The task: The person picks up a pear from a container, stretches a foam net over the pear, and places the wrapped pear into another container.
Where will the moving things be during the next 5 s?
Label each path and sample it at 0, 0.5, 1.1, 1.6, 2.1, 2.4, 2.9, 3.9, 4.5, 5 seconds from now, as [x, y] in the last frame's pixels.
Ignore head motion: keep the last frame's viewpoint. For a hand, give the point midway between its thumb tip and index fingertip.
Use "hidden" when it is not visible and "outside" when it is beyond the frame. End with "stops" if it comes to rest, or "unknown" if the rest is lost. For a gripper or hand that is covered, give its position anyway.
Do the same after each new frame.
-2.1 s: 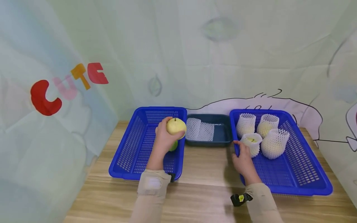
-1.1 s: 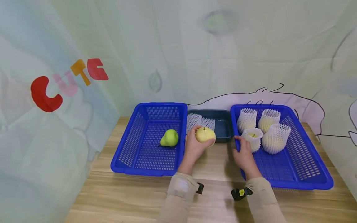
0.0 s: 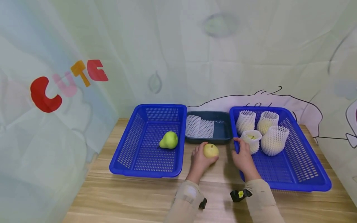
yellow pear: [211, 151] [209, 155] [209, 155] [209, 155] [209, 155] [209, 155] [209, 155] [209, 155] [210, 153] [214, 140]
white foam net: [193, 126] [193, 126] [190, 128] [191, 124] [207, 120] [208, 130] [206, 125] [209, 152] [210, 152] [215, 139]
left hand: [205, 149] [195, 146] [178, 148] [177, 148] [188, 137] [194, 131] [182, 132] [194, 145] [192, 151] [195, 144]
right hand: [227, 144] [226, 143] [189, 121] [191, 119] [206, 120] [209, 127] [221, 127] [214, 146] [211, 151] [206, 141]

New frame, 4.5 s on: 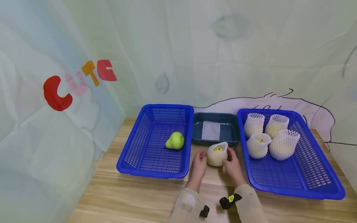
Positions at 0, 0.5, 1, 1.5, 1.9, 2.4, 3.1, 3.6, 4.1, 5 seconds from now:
yellow pear: [217, 155] [222, 143] [231, 137] [233, 140] [246, 134] [266, 171] [263, 172] [267, 170] stops
white foam net: [217, 155] [223, 141] [232, 135] [234, 138] [246, 133] [267, 170] [263, 170] [267, 169] stops
left hand: [198, 152] [202, 145] [210, 143] [209, 142] [202, 139] [181, 153] [181, 153] [181, 154] [164, 126] [167, 136]
right hand: [217, 154] [213, 143] [223, 134] [223, 135] [236, 132] [258, 163] [257, 170] [262, 159] [229, 156] [229, 155]

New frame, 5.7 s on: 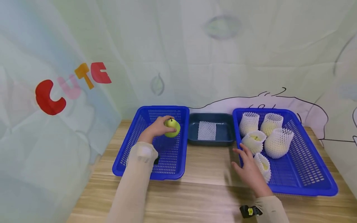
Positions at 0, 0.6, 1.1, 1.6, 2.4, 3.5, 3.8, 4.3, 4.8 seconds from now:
green pear: [172, 128] [194, 133] [215, 153] [214, 158] stops
white foam net: [207, 131] [207, 131] [207, 131] [207, 131] [207, 131] [198, 129] [201, 120] [213, 136] [212, 136]
left hand: [169, 125] [188, 129] [209, 148] [207, 153] [179, 153] [179, 154] [181, 151] [193, 140] [187, 142]

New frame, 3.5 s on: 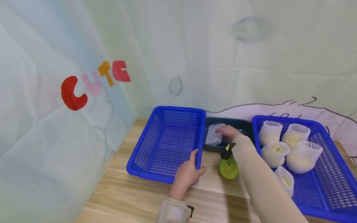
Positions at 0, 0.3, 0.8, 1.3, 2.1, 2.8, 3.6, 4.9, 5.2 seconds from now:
green pear: [229, 168] [229, 168] [229, 168] [229, 168] [229, 168] [229, 168] [234, 154] [268, 145] [318, 153]
white foam net: [215, 134] [221, 126] [233, 144] [232, 143] [229, 161] [229, 165] [235, 152] [269, 145] [318, 153]
left hand: [193, 158] [196, 155] [209, 145] [203, 146] [211, 155] [209, 160] [214, 153] [214, 153] [180, 153]
right hand: [210, 130] [217, 128] [236, 144] [246, 147] [233, 154] [232, 161] [224, 156] [256, 143] [300, 153]

